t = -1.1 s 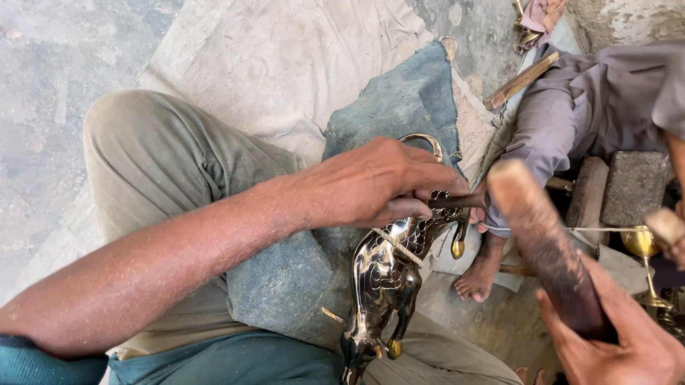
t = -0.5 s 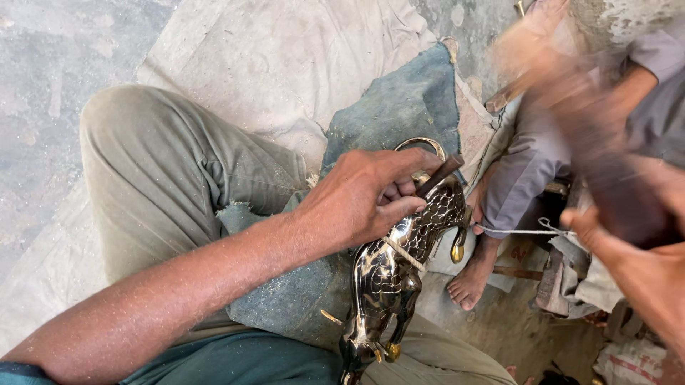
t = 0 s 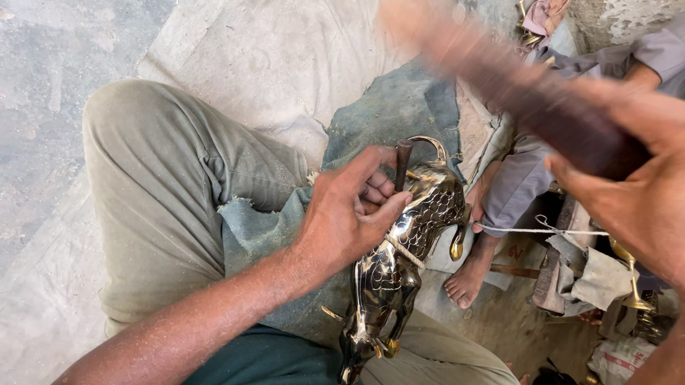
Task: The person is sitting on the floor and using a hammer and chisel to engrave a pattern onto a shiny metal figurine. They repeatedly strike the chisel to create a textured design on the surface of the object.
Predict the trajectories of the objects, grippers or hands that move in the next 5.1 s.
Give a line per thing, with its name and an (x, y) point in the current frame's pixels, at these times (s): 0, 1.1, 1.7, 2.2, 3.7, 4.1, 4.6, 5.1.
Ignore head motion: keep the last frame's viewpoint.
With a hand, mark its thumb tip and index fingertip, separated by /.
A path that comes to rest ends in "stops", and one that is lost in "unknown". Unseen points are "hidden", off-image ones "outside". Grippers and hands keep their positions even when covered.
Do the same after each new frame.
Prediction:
dark metal chisel: (401, 171) (406, 172) (441, 189) (449, 240) (441, 195) (421, 179) (400, 173) (389, 161)
wooden mallet stick: (519, 91) (642, 114) (538, 203) (533, 295) (539, 216) (625, 238) (562, 103) (535, 247)
left hand: (404, 198)/(401, 163) (407, 201)/(409, 156) (424, 217)/(444, 180) (422, 253)/(466, 228) (419, 220)/(448, 184) (407, 211)/(422, 169) (401, 207)/(402, 167) (401, 189)/(395, 153)
right hand: (553, 156)/(552, 101) (573, 187)/(584, 169) (553, 248)/(572, 198) (522, 325)/(558, 308) (546, 269)/(566, 236) (582, 216)/(599, 222) (553, 178)/(564, 123) (501, 275)/(510, 256)

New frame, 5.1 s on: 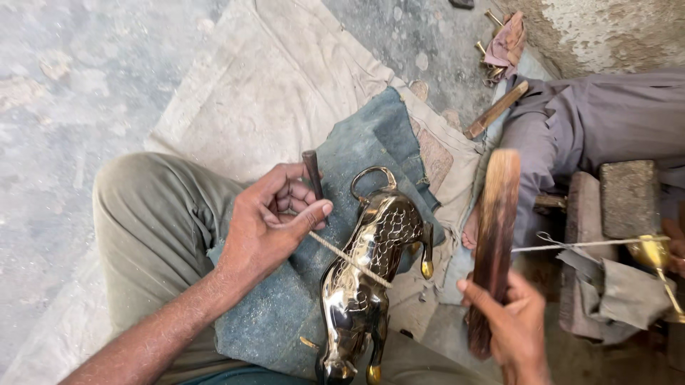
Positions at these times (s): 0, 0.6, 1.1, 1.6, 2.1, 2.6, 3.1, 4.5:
dark metal chisel: (315, 184) (399, 132) (395, 135) (402, 136) (432, 143) (457, 173) (460, 180) (440, 172)
wooden mallet stick: (492, 251) (468, 244) (532, 203) (521, 86) (503, 146) (513, 231) (537, 278) (553, 238)
left hand: (328, 206)/(321, 177) (399, 158)/(402, 134) (398, 157)/(392, 139) (407, 159)/(399, 136) (424, 171)/(429, 140) (436, 187)/(459, 168) (434, 194)/(462, 177) (410, 189)/(445, 169)
right hand: (465, 284)/(473, 264) (438, 271)/(448, 254) (495, 242)/(509, 221) (523, 153)/(544, 100) (528, 176)/(533, 129) (509, 264)/(530, 237) (465, 305)/(486, 294) (513, 272)/(537, 254)

